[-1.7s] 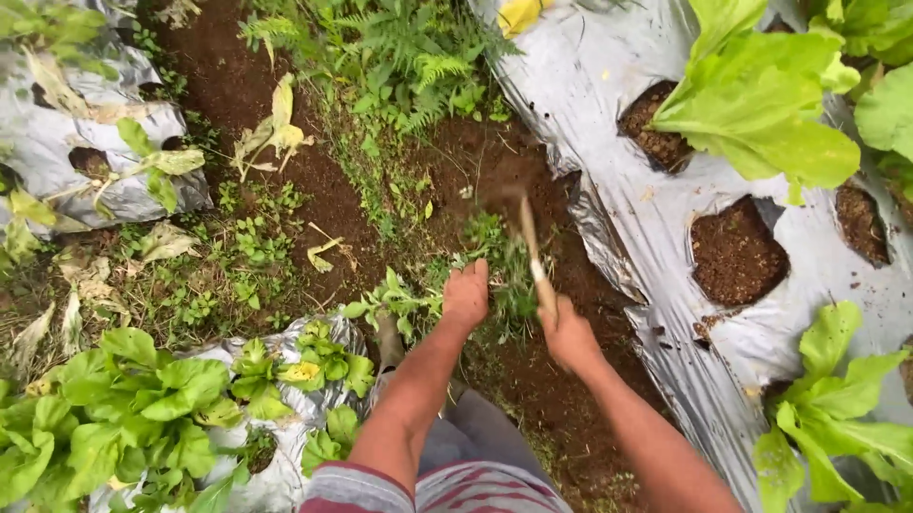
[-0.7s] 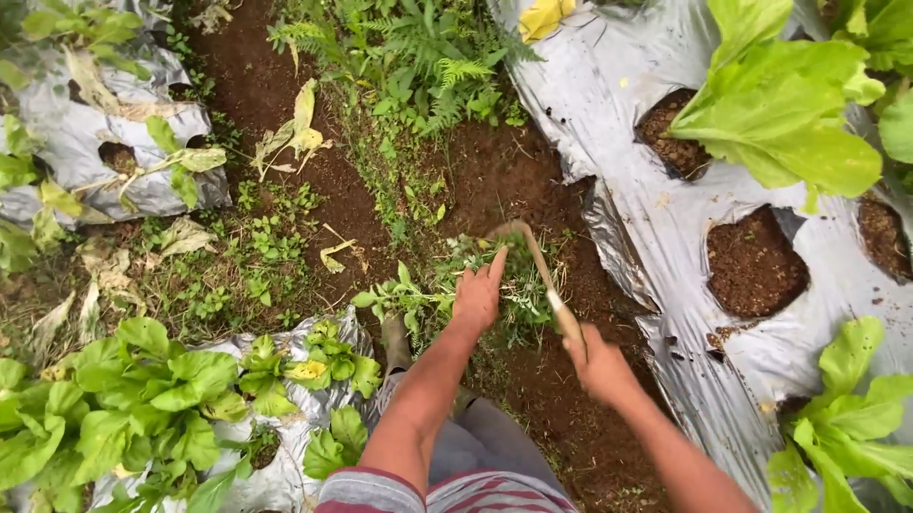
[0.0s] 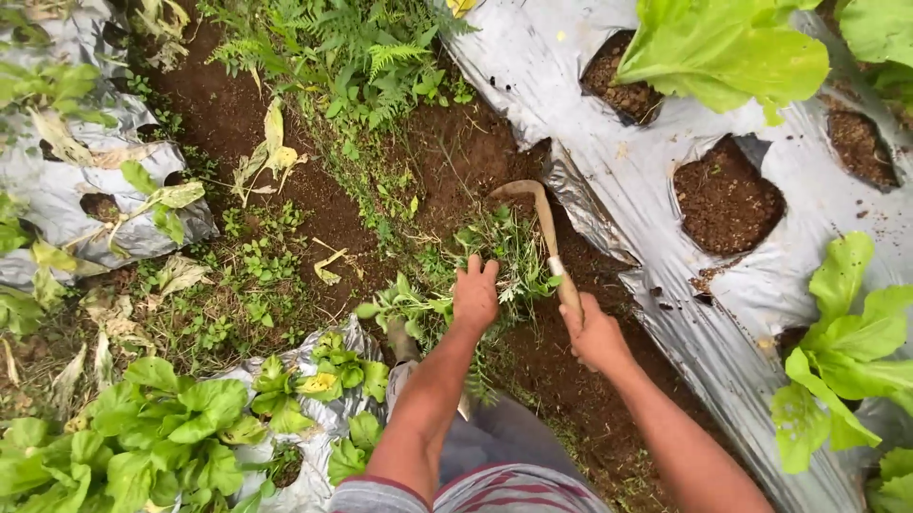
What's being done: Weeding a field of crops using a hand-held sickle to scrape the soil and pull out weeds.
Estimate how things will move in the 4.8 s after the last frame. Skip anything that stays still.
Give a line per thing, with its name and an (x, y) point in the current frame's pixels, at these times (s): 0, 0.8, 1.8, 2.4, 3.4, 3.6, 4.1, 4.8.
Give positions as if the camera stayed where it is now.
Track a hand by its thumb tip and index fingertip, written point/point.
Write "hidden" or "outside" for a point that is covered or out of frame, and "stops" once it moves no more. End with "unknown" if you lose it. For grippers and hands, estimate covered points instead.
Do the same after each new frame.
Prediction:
sickle with wooden handle: (552, 248) (527, 343) (567, 252) (564, 277) (603, 270) (582, 299) (604, 263) (576, 287)
bundle of leafy weeds and fern fronds: (485, 278) (490, 313) (482, 291) (472, 291) (470, 306) (472, 303) (475, 308) (474, 311)
left hand: (482, 295)/(490, 280) (471, 315)/(498, 265) (516, 288)/(527, 275) (505, 294)/(518, 272) (490, 300)/(499, 291) stops
right hand: (561, 310)/(568, 307) (557, 381)/(556, 382) (562, 309)/(576, 300) (568, 333)/(579, 331) (594, 334)/(605, 329) (588, 363)/(602, 351) (582, 327)/(599, 320) (584, 346)/(595, 339)

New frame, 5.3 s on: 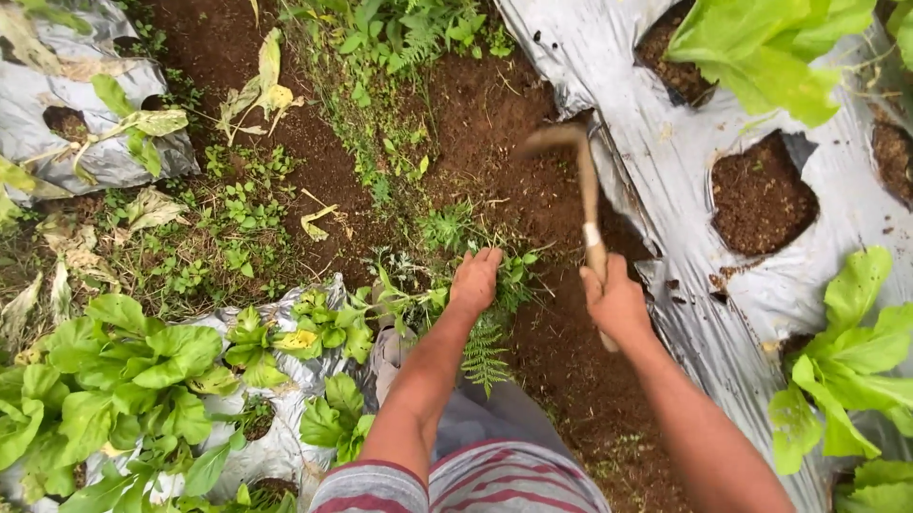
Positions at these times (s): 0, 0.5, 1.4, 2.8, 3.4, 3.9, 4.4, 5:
sickle with wooden handle: (591, 211) (577, 180) (561, 269) (571, 253) (562, 253) (567, 298) (567, 291) (578, 282)
bundle of leafy weeds and fern fronds: (468, 281) (468, 278) (490, 297) (490, 322) (488, 323) (487, 329) (501, 336) (510, 344)
left hand: (486, 278)/(496, 266) (478, 280)/(490, 263) (493, 285)/(516, 245) (487, 309)/(498, 293) (484, 308)/(494, 292) (490, 314)/(499, 296) (501, 322)/(509, 304) (501, 326)/(508, 309)
right hand: (576, 274)/(594, 265) (557, 240)/(578, 239) (580, 331)/(591, 320) (576, 316)/(589, 302) (572, 317)/(585, 301) (593, 366)/(606, 359) (586, 357)/(597, 340) (582, 340)/(599, 323)

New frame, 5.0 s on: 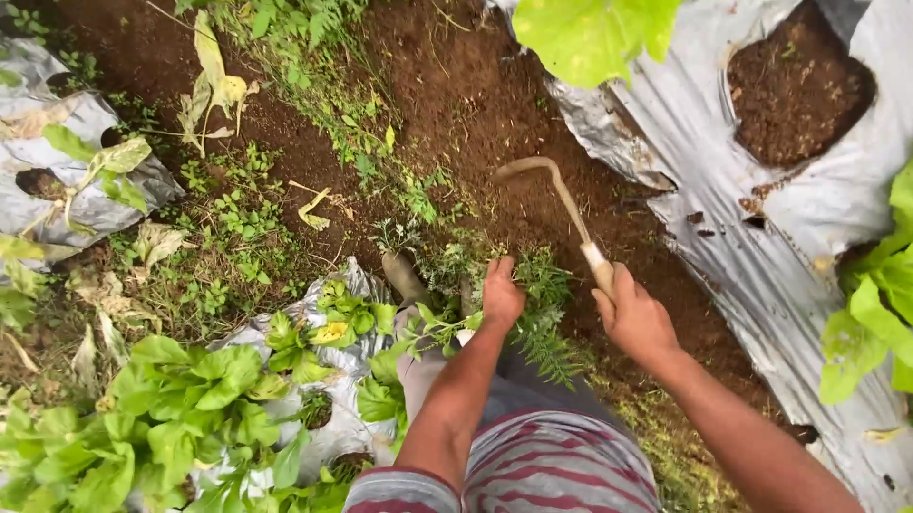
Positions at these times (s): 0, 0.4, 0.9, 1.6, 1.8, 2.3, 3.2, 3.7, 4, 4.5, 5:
sickle with wooden handle: (582, 231) (605, 310) (686, 378) (681, 418) (713, 459) outside (670, 368) (560, 202) (453, 113) (376, 29) (398, 13)
bundle of leafy weeds and fern fronds: (525, 306) (532, 318) (616, 332) (665, 367) (679, 401) (797, 430) hidden hidden hidden hidden hidden
left hand: (512, 291)/(515, 271) (508, 303)/(533, 270) (586, 303)/(638, 283) (665, 329)/(715, 324) (681, 360)/(731, 346) (779, 425)/(804, 383) (577, 277)/(573, 271) (426, 141)/(426, 145) (348, 144)/(345, 147) (302, 175)/(302, 177) (324, 117)/(317, 118)
right hand: (597, 296)/(615, 270) (635, 379)/(637, 361) (673, 463)/(676, 450) (639, 483)/(646, 458) (664, 500)/(659, 489) outside (627, 434)/(646, 409) (517, 287)/(537, 262) (438, 202)/(465, 170) (397, 106)/(404, 60) (385, 89)/(413, 74)

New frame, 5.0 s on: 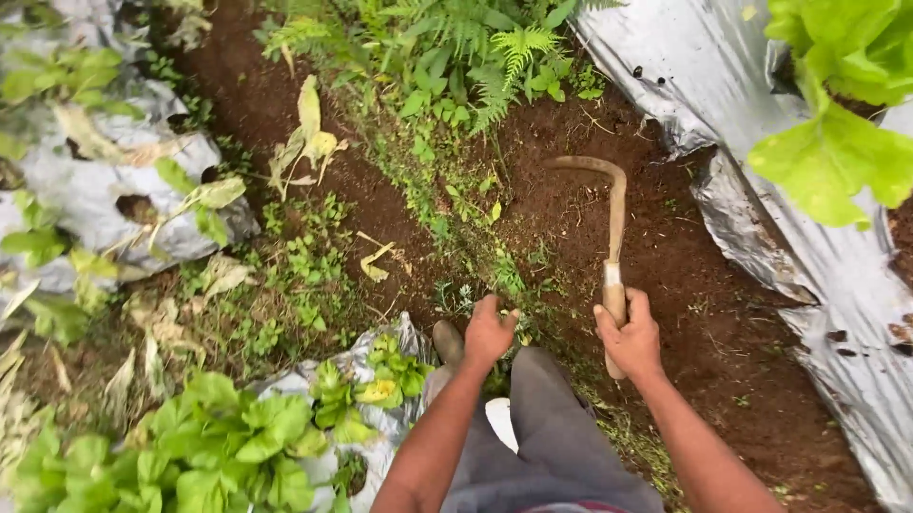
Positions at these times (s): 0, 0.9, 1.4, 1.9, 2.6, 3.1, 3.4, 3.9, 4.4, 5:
sickle with wooden handle: (615, 245) (588, 253) (565, 301) (568, 306) (561, 307) (565, 312) (572, 314) (563, 313) (566, 323) (576, 328)
handful of small green weed sprigs: hidden (525, 262) (519, 276) (509, 302) (527, 292) (536, 302) (500, 298) (513, 285) (524, 282) (508, 276)
left hand: (517, 312)/(501, 304) (516, 256)/(518, 261) (504, 277)/(511, 281) (491, 313)/(502, 305) (524, 296)/(521, 299) (531, 302)/(530, 305) (507, 300)/(503, 294) (513, 286)/(516, 287) (530, 285)/(524, 278) (509, 276)/(507, 271)
right hand: (596, 309)/(618, 294) (557, 292)/(573, 285) (550, 342)/(559, 333) (555, 347)/(567, 337) (550, 346)/(560, 333) (545, 346)/(554, 332) (549, 346)/(557, 332) (544, 347)/(553, 333) (542, 352)/(554, 339) (549, 352)/(560, 342)

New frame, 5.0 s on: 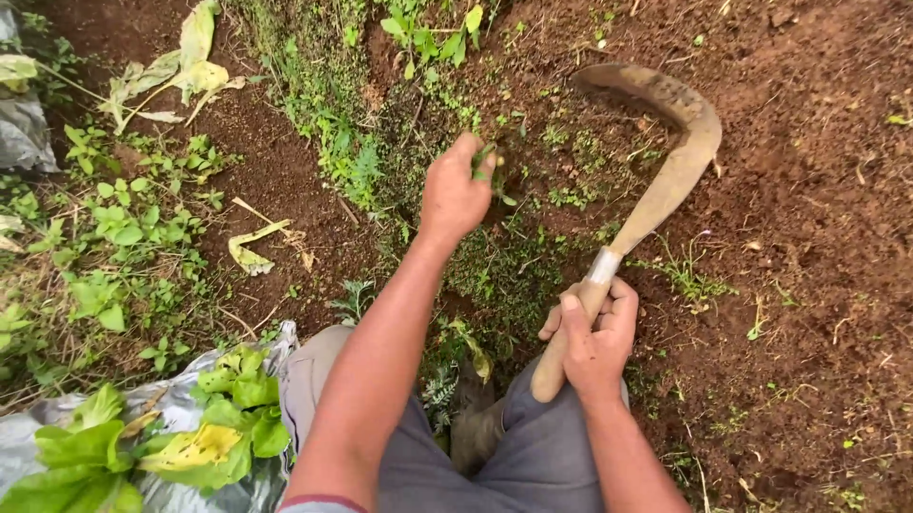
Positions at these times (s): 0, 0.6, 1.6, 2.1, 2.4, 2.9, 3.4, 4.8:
sickle with wooden handle: (629, 234) (614, 233) (569, 234) (569, 234) (571, 235) (558, 238) (553, 232) (561, 225)
small wilted yellow leaf: (476, 353) (476, 353) (476, 353) (449, 337) (377, 287) hidden hidden (411, 399)
left hand: (489, 163)/(486, 160) (460, 201)/(460, 205) (484, 315)/(448, 320) (421, 323)/(415, 324) (351, 262)/(324, 277) (449, 256)/(435, 258) (447, 335)/(444, 332) (463, 183)/(464, 174)
right hand: (571, 296)/(591, 276) (562, 298)/(581, 278) (538, 306)/(553, 282) (539, 308)/(555, 281) (541, 308)/(556, 282) (533, 312)/(547, 283) (532, 308)/(544, 280) (531, 301)/(547, 274)

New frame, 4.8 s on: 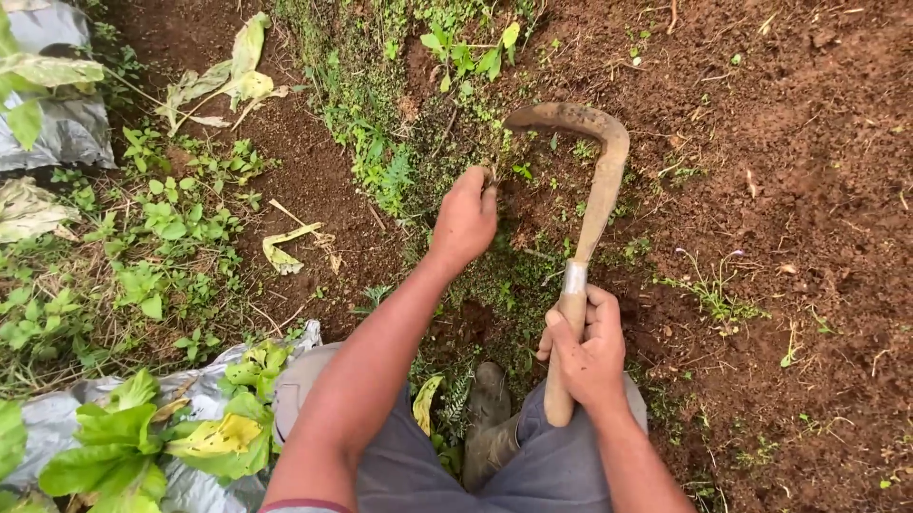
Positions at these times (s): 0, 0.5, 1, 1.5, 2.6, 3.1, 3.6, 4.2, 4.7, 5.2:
sickle with wooden handle: (588, 239) (591, 240) (605, 240) (616, 243) (783, 350) (685, 300) (638, 158) (575, 108) (541, 112) (530, 116)
small broad-leaved weed: (471, 57) (471, 57) (471, 57) (471, 57) (471, 57) (471, 57) (471, 57) (481, 34) (459, 61) (415, 120)
left hand: (491, 194)/(493, 186) (511, 184)/(515, 178) (536, 260)/(514, 236) (502, 235)/(500, 228) (712, 296)/(736, 282) (488, 275)/(488, 237) (473, 134)/(456, 95) (483, 58)/(502, 40) (476, 63)/(433, 30) (420, 113)/(406, 100)
right hand: (554, 313)/(571, 288) (555, 316)/(571, 289) (564, 313)/(581, 289) (575, 312)/(593, 284) (696, 408)/(716, 386) (621, 378)/(637, 350) (573, 232)/(594, 211) (520, 174)/(543, 149) (500, 183)/(520, 161) (492, 188)/(514, 166)

